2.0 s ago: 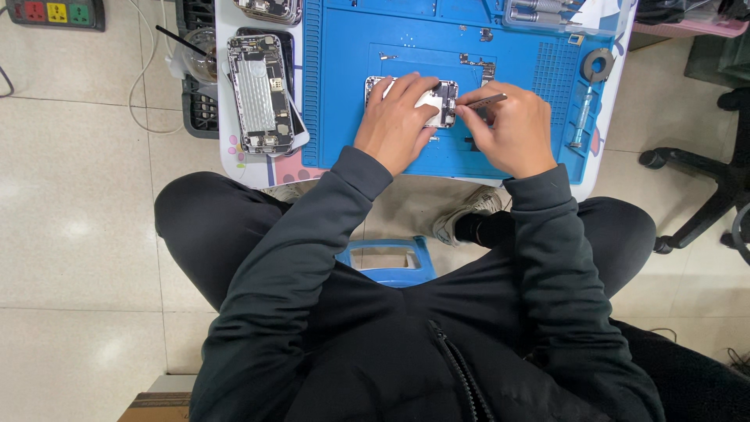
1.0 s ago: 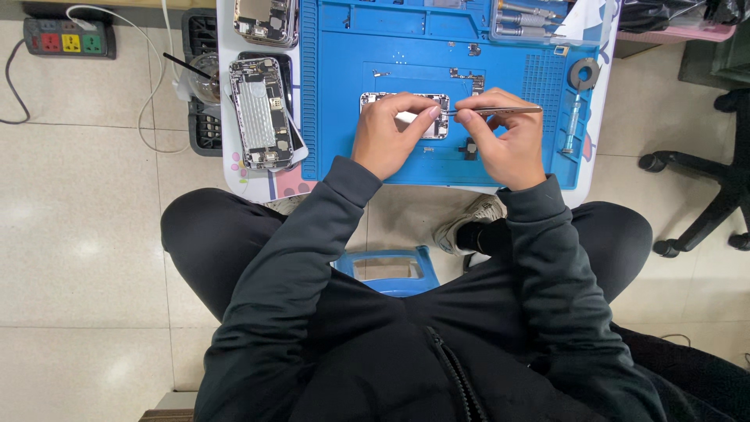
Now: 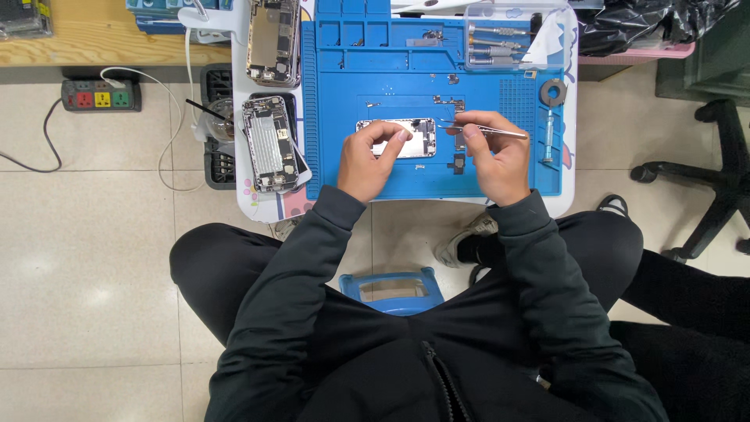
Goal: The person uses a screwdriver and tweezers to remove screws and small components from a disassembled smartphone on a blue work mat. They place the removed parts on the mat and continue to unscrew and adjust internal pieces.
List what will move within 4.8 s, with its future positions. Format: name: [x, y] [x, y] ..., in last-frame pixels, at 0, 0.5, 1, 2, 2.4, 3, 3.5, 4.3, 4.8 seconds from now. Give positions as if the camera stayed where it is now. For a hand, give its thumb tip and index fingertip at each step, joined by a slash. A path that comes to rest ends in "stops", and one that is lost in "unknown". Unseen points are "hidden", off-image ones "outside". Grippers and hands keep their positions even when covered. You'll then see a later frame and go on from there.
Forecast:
curved metal tweezers: [487, 130] [479, 145] [471, 165] [457, 154] [441, 163] [394, 181] [390, 180] [391, 176] [394, 175]
left hand: [404, 132]/[410, 137] [377, 153]/[378, 155] [373, 162]/[372, 164] [363, 173]/[360, 175] stops
right hand: [465, 123]/[454, 118] [461, 138]/[446, 134] [451, 155]/[435, 150] [434, 146]/[424, 143] [426, 157]/[415, 156] [380, 176]/[378, 174] [378, 174]/[376, 174] [381, 175]/[377, 173] [385, 173]/[381, 171]

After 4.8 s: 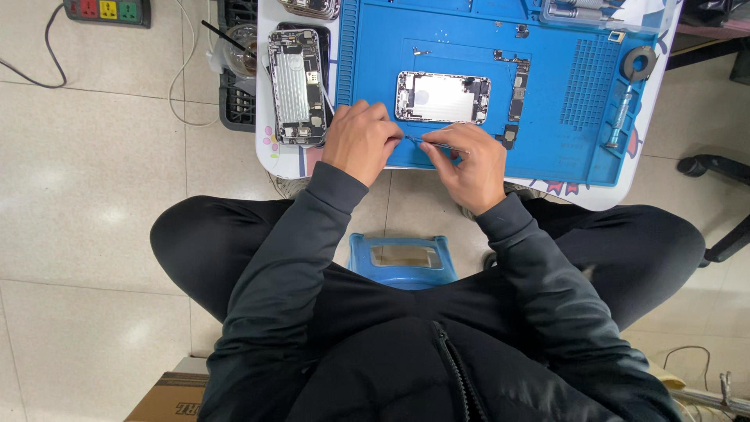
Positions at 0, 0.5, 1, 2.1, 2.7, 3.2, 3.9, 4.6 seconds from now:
curved metal tweezers: [438, 145] [439, 146] [458, 138] [476, 129] [605, 90] [600, 107] [608, 109] [593, 80]
left hand: [402, 136]/[394, 137] [403, 137]/[396, 137] [403, 139]/[398, 138] [401, 138]/[396, 139] [452, 120]/[455, 107] [467, 122]/[472, 105] stops
right hand: [427, 141]/[424, 139] [430, 141]/[424, 139] [444, 131]/[440, 128] [453, 124]/[450, 120] [574, 92]/[575, 76] [562, 125]/[557, 105] [579, 112]/[575, 106] [619, 112]/[626, 132]

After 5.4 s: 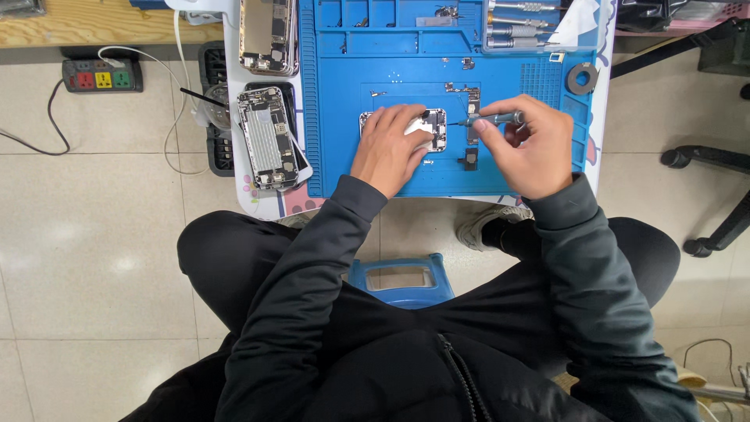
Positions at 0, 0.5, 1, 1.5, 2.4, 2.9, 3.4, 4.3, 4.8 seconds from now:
light blue precision screwdriver: [490, 120] [466, 129] [464, 128] [462, 127] [455, 119] [446, 120] stops
left hand: [424, 147]/[428, 141] [426, 147]/[429, 144] [425, 147]/[429, 144] [425, 147]/[429, 143] [424, 148]/[429, 144] [408, 148]/[413, 136] [384, 154]/[388, 133] [388, 152]/[391, 120] [395, 151]/[393, 112]
right hand: [485, 120]/[482, 110] [453, 128]/[455, 124] [451, 128]/[454, 122] [449, 126]/[451, 120] [450, 113]/[453, 115] [447, 124]/[433, 111] [442, 116]/[440, 104] [438, 115]/[440, 109] [436, 114]/[444, 114]

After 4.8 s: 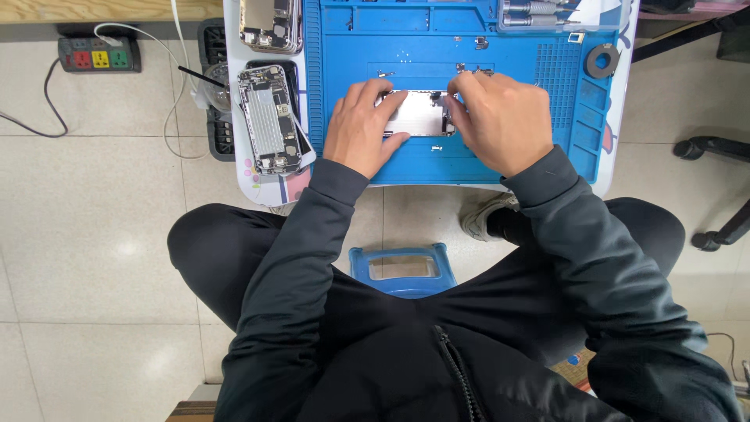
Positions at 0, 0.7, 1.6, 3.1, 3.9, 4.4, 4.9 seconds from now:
light blue precision screwdriver: [457, 98] [456, 101] [460, 100] [469, 106] [468, 106] [488, 94] [509, 87]
left hand: [404, 135]/[404, 93] [403, 138]/[402, 98] [404, 136]/[402, 104] [443, 155]/[442, 129] [440, 155]/[443, 129] [433, 128]/[434, 125] [444, 118]/[445, 92]
right hand: [450, 95]/[458, 95] [448, 99]/[456, 94] [452, 100]/[458, 90] [455, 105]/[458, 81] [464, 109]/[459, 98] [470, 97]/[483, 82] [499, 75]/[516, 79]

